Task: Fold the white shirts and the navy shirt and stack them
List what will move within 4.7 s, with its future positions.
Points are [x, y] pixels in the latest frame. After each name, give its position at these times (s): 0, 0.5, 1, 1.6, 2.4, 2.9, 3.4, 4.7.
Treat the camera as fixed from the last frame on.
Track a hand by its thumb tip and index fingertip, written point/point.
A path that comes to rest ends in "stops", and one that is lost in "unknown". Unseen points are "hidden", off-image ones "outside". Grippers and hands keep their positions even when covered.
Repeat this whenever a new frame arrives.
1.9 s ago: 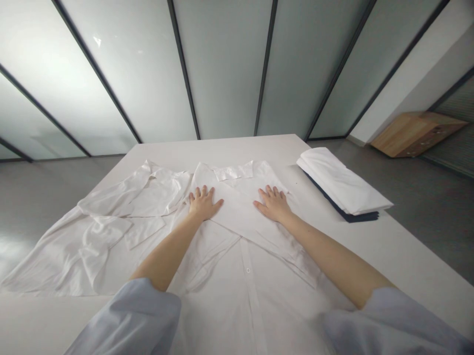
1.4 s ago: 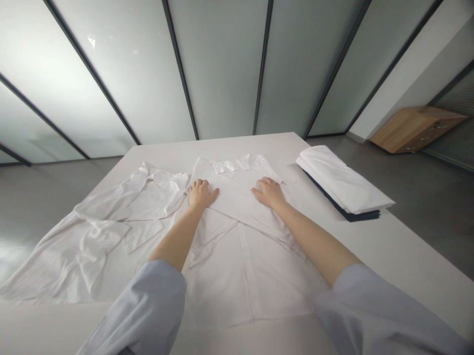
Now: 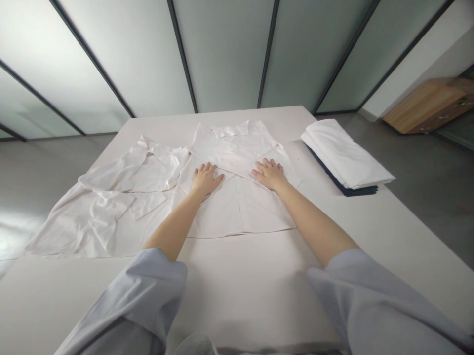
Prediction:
white shirt: [237, 177] [237, 177] [237, 177] [239, 180] [246, 188] [248, 187] [242, 193] [242, 182]
left hand: [222, 175]/[216, 166] [223, 190]/[223, 187] [239, 238]/[242, 223] [203, 230]/[220, 220] [140, 226]/[144, 223] [169, 153]/[172, 152] [193, 171]/[189, 156] [236, 197]/[226, 184]
right hand: [253, 171]/[256, 164] [257, 187]/[254, 187] [252, 212]/[248, 206] [280, 225]/[262, 215] [368, 210]/[361, 210] [326, 142]/[318, 142] [290, 162]/[292, 154] [245, 190]/[244, 181]

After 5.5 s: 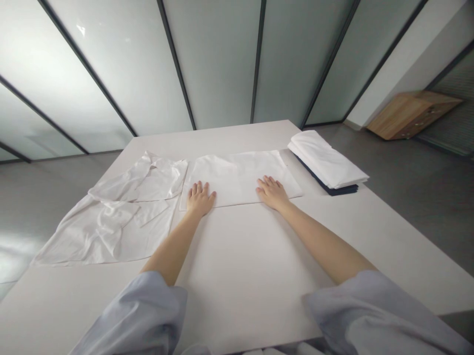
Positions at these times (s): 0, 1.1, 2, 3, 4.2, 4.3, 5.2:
white shirt: [238, 178] [237, 191] [241, 196] [238, 132] [231, 182] [230, 183] [227, 181]
left hand: [214, 192]/[206, 183] [245, 236]/[239, 215] [220, 177]/[204, 171] [199, 136]/[192, 111] [221, 177]/[214, 170] [222, 180]/[216, 171] [218, 202]/[217, 194]
right hand: [258, 188]/[258, 180] [255, 182]/[270, 171] [266, 177]/[271, 165] [275, 126]/[277, 107] [247, 195]/[244, 189] [246, 195]/[244, 189] [248, 200]/[247, 189]

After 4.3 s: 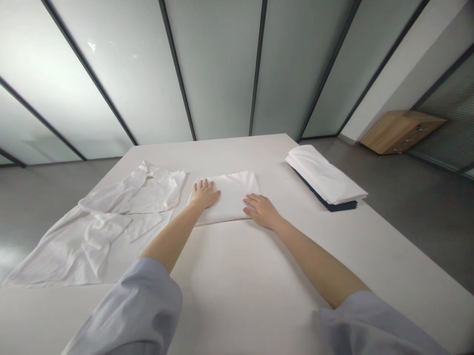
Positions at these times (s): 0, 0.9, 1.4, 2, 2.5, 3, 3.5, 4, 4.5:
white shirt: [228, 195] [224, 194] [225, 194] [235, 188] [229, 192] [230, 193] [228, 200] stops
left hand: [220, 192]/[214, 183] [214, 216]/[214, 207] [206, 206]/[204, 204] [209, 208]/[192, 185] [203, 204]/[204, 199] [197, 198]/[198, 203] [194, 200]/[192, 194] [229, 199]/[228, 190] [213, 195]/[206, 187]
right hand: [244, 209]/[242, 202] [246, 214]/[245, 202] [252, 213]/[246, 197] [264, 193]/[261, 190] [257, 203]/[255, 193] [261, 193]/[262, 202] [259, 193]/[264, 201] [234, 198]/[233, 188] [239, 192]/[242, 185]

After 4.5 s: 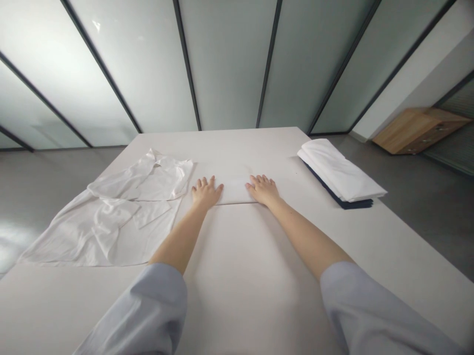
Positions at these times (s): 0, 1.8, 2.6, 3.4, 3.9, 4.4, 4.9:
white shirt: [236, 191] [308, 194] [329, 167] [343, 166] stops
right hand: [247, 185]/[250, 178] [302, 181]/[315, 186] [330, 153]/[343, 156] [262, 193]/[259, 188] stops

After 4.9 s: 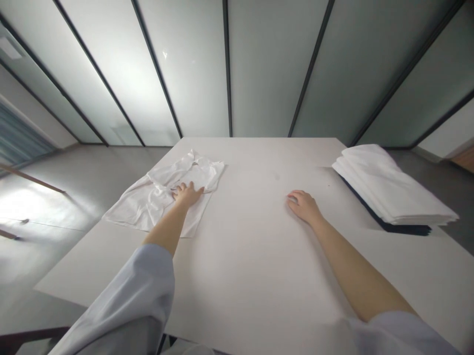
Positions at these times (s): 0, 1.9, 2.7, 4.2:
white shirt: [167, 192] [254, 211] [258, 217] [255, 216]
left hand: [203, 187]/[192, 183] [243, 190]/[235, 195] unknown
right hand: [288, 200]/[286, 198] [282, 202]/[284, 188] [334, 171]/[339, 163] [284, 203]/[293, 194]

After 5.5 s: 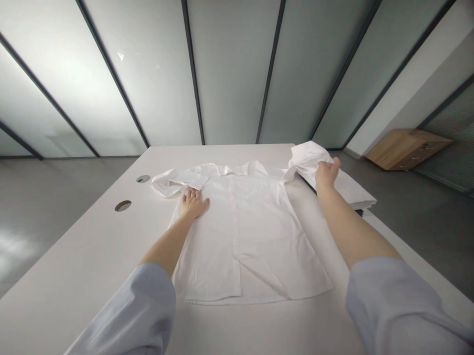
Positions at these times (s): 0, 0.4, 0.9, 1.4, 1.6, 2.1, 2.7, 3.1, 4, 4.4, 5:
white shirt: [237, 229] [234, 232] [234, 232] [232, 218] [231, 210] [235, 209] [235, 209] [235, 209] [235, 209] [235, 209] [229, 209]
left hand: [207, 199]/[198, 191] [206, 203]/[197, 194] [212, 191]/[210, 181] [222, 172]/[219, 170] [224, 173]/[220, 165] [228, 204]/[218, 193] [222, 192]/[218, 188] [215, 206]/[208, 196] [207, 205]/[204, 194] [218, 200]/[212, 191] [219, 201]/[213, 193]
right hand: [318, 163]/[325, 156] [262, 202]/[261, 194] [251, 187]/[251, 180] [239, 171]/[237, 169] [238, 168]/[239, 159] [248, 204]/[253, 194] [253, 186]/[255, 185] [254, 192]/[255, 189] [242, 219]/[238, 218] [265, 193]/[263, 189] [285, 171]/[289, 174]

